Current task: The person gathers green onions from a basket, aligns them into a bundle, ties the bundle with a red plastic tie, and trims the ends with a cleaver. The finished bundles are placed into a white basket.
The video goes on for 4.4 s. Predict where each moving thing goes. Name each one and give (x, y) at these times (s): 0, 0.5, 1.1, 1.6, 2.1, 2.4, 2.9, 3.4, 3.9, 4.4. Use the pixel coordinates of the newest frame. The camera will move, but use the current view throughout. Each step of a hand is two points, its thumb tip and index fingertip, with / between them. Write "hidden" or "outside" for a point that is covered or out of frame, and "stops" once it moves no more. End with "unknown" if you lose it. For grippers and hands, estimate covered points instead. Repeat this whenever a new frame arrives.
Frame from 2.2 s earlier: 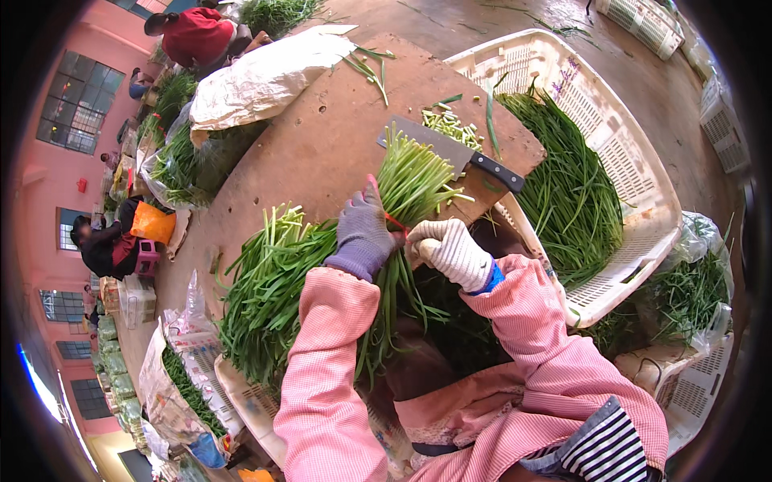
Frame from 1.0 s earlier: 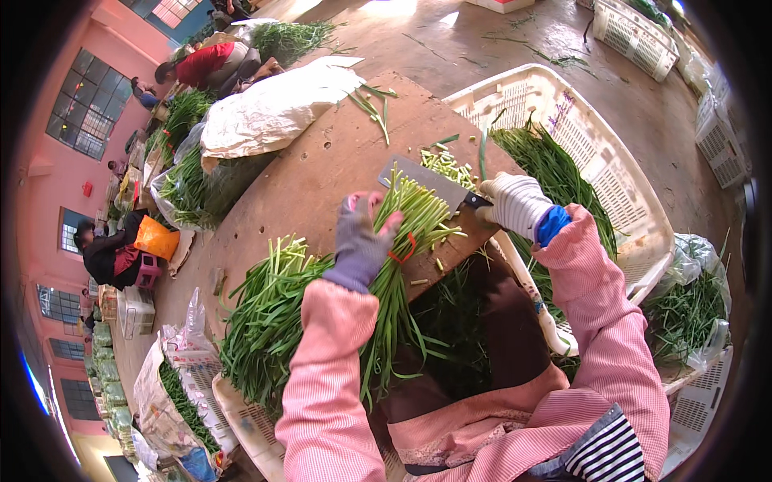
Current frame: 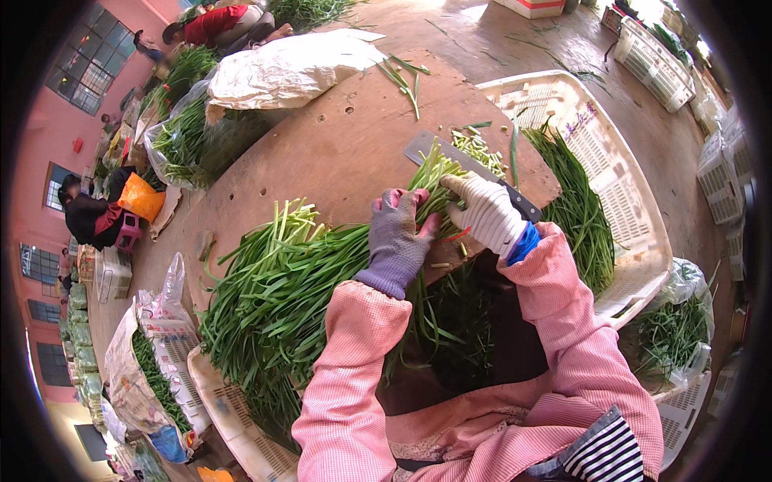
green onion bundle with red tie: (416, 235) (418, 235) (424, 241) (420, 243) (427, 243) stops
cleaver with black handle: (466, 166) (466, 166) (473, 170) (471, 164) (496, 172) (493, 202) (488, 201) (487, 198) (461, 180) (452, 176)
left hand: (436, 220)/(423, 195) (435, 224)/(419, 194) (454, 244)/(411, 164) (449, 234)/(420, 179) (453, 222)/(418, 170) (460, 224)/(423, 172) (462, 221)/(425, 181) (461, 221)/(425, 180) (464, 221)/(426, 180) (453, 225)/(422, 181)
right hand: (456, 206)/(447, 184) (458, 191)/(452, 185) (514, 204)/(524, 187) (496, 205)/(497, 196) (526, 228)/(525, 211) (520, 248)/(522, 240) (515, 247)/(521, 241) (513, 249)/(523, 247) (489, 217)/(498, 213) (480, 210)/(486, 213)

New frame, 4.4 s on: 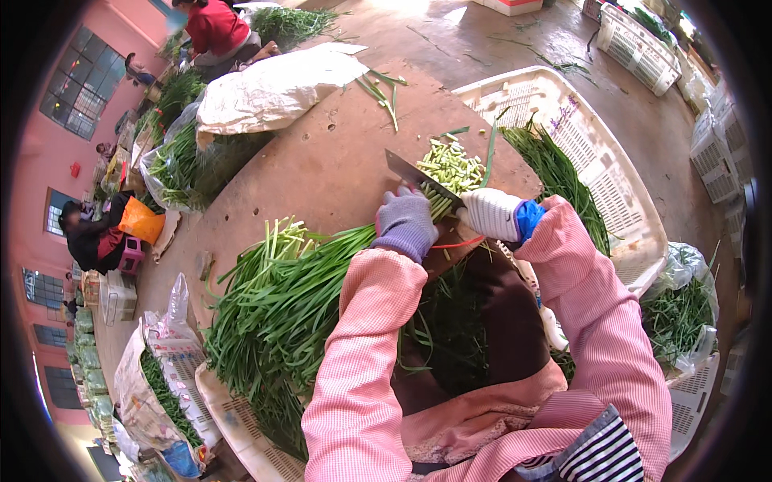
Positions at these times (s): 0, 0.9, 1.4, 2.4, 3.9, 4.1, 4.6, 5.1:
green onion bundle with red tie: (416, 255) (390, 276) (365, 316) (339, 410) (370, 423) (371, 422) (372, 414) (366, 415)
cleaver with black handle: (432, 184) (468, 192) (447, 195) (437, 197) stops
left hand: (438, 231)/(405, 191) (411, 266)/(369, 201) (383, 324)/(316, 259) (379, 416)/(339, 372) (421, 425)/(386, 387) (427, 426)/(389, 383) (420, 420)/(394, 374) (424, 422)/(392, 377)
right hand: (463, 215)/(469, 217) (491, 220)/(491, 216) (466, 214)/(462, 223) (465, 348)/(460, 322) (408, 379)/(414, 366) (416, 378)/(422, 367) (423, 363)/(434, 353) (441, 366)/(430, 348)

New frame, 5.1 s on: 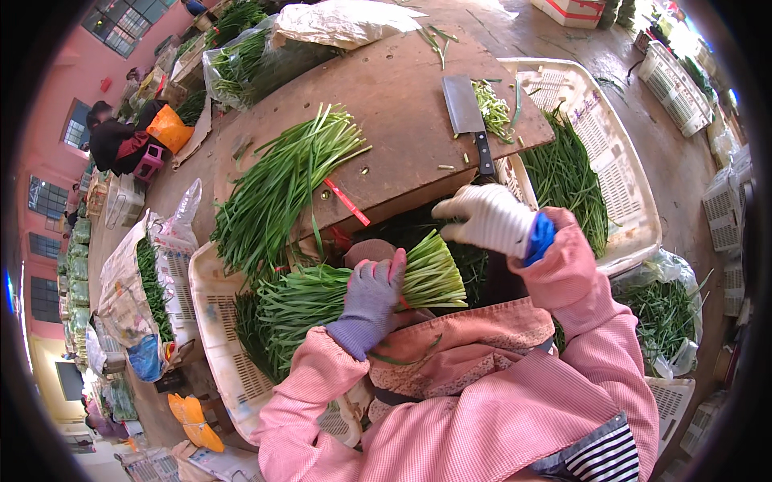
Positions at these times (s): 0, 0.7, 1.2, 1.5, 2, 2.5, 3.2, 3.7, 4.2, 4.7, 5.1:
green onion bundle with red tie: (362, 289) (356, 289) (355, 285) (359, 285) (343, 291) (352, 307) (332, 289) (260, 240) (244, 306) (228, 382) (227, 419)
left hand: (414, 317)/(399, 247) (413, 313)/(398, 243) (387, 308)/(357, 256) (384, 309)/(342, 265) (354, 287)/(339, 256) (358, 297)/(348, 273) (328, 282)/(313, 245) (215, 239)/(199, 212) (269, 295)/(248, 251) (288, 386)/(245, 365) (274, 415)/(236, 406)
right hand: (449, 230)/(442, 214) (423, 236)/(424, 230) (459, 211)/(463, 206) (405, 248)/(395, 253) (394, 247)/(370, 248) (402, 226)/(389, 227) (388, 249)/(388, 225) (429, 244)/(426, 226) (293, 306)/(287, 245) (231, 395)/(216, 336) (236, 442)/(209, 387)

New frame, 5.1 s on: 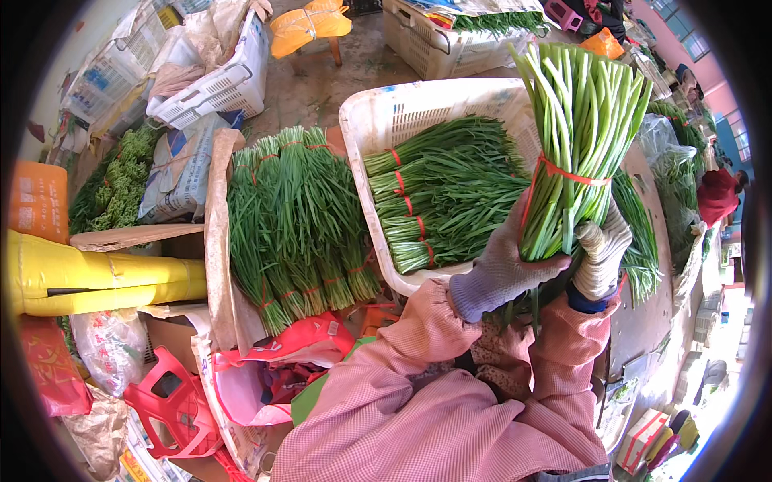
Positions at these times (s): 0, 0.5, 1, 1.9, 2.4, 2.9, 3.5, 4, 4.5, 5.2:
green onion bundle with red tie: (567, 193) (422, 181) (295, 268) (306, 234) (261, 216) (258, 198) (254, 194) hidden hidden hidden
left hand: (568, 269)/(540, 184) (449, 242)/(442, 211) (284, 273)/(283, 256) (299, 233)/(297, 223) (257, 200)/(260, 200) (241, 172)/(218, 163) (286, 269)/(273, 250) (475, 232)/(494, 204) (603, 352)/(627, 332) (568, 409)/(584, 409)
right hand: (580, 226)/(588, 172) (475, 301)/(480, 236) (488, 290)/(488, 276) (492, 285)/(491, 276) (490, 281)/(489, 275) (492, 281)/(492, 278) (489, 281)/(488, 276) (562, 320)/(562, 310) (563, 403)/(561, 397) (545, 431)/(545, 424)

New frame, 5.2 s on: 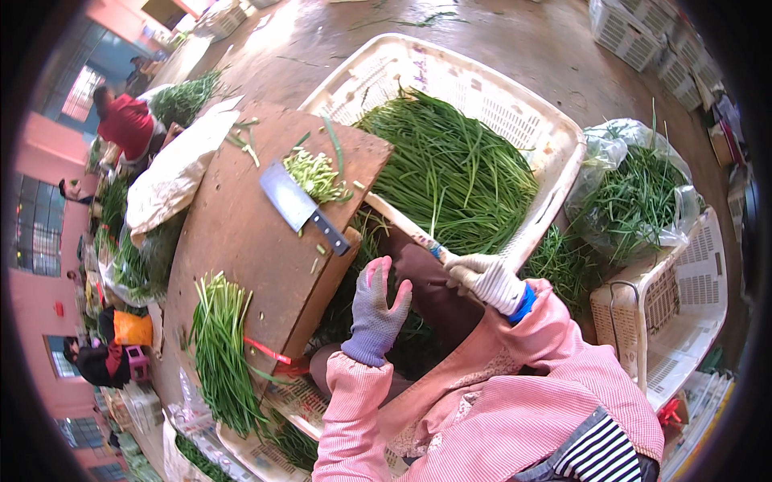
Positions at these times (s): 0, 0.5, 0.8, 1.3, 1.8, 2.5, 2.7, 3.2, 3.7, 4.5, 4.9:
loose bunch of green onions: hidden hidden hidden hidden hidden hidden hidden (432, 211) (432, 209) (433, 204) (442, 186)
left hand: (408, 286)/(388, 257) (453, 215)/(422, 189) (433, 226)/(419, 219) (467, 195)/(448, 185) (468, 168)/(468, 165) (501, 174)/(496, 177) (490, 191)/(476, 175) (474, 238)/(486, 208) (466, 234)/(469, 209) (468, 225)/(464, 199) (481, 213)/(476, 179)
right hand: (455, 269)/(448, 266) (536, 187)/(531, 185) (547, 177)/(540, 176) (546, 180)/(539, 177) (548, 179)/(540, 177) (548, 180)/(541, 178) (548, 179)/(540, 178) (548, 180)/(541, 179) (531, 195)/(534, 182) (485, 231)/(474, 184) (496, 204)/(492, 182)

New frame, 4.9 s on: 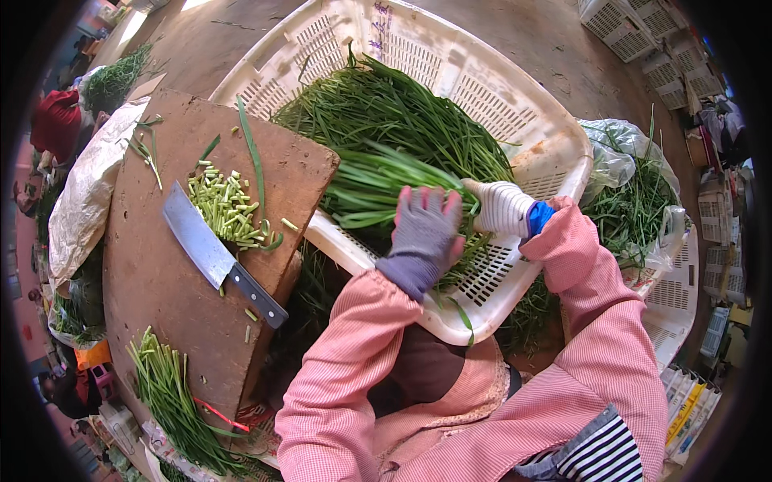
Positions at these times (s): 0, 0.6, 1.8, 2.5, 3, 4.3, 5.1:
loose bunch of green onions: (404, 193) (408, 191) (499, 316) (478, 342) (394, 354) (375, 316) (367, 333)
left hand: (456, 238)/(455, 196) (451, 248)/(442, 225) (509, 349)/(533, 337) (440, 373)/(507, 334) (364, 400)/(396, 365) (359, 386)/(333, 357) (322, 430)/(323, 422)
right hand: (475, 222)/(469, 190) (495, 214)/(483, 185) (531, 409)/(528, 392) (523, 429)/(516, 417) (519, 424)/(520, 369) (406, 379)/(395, 356) (394, 369)/(377, 341)

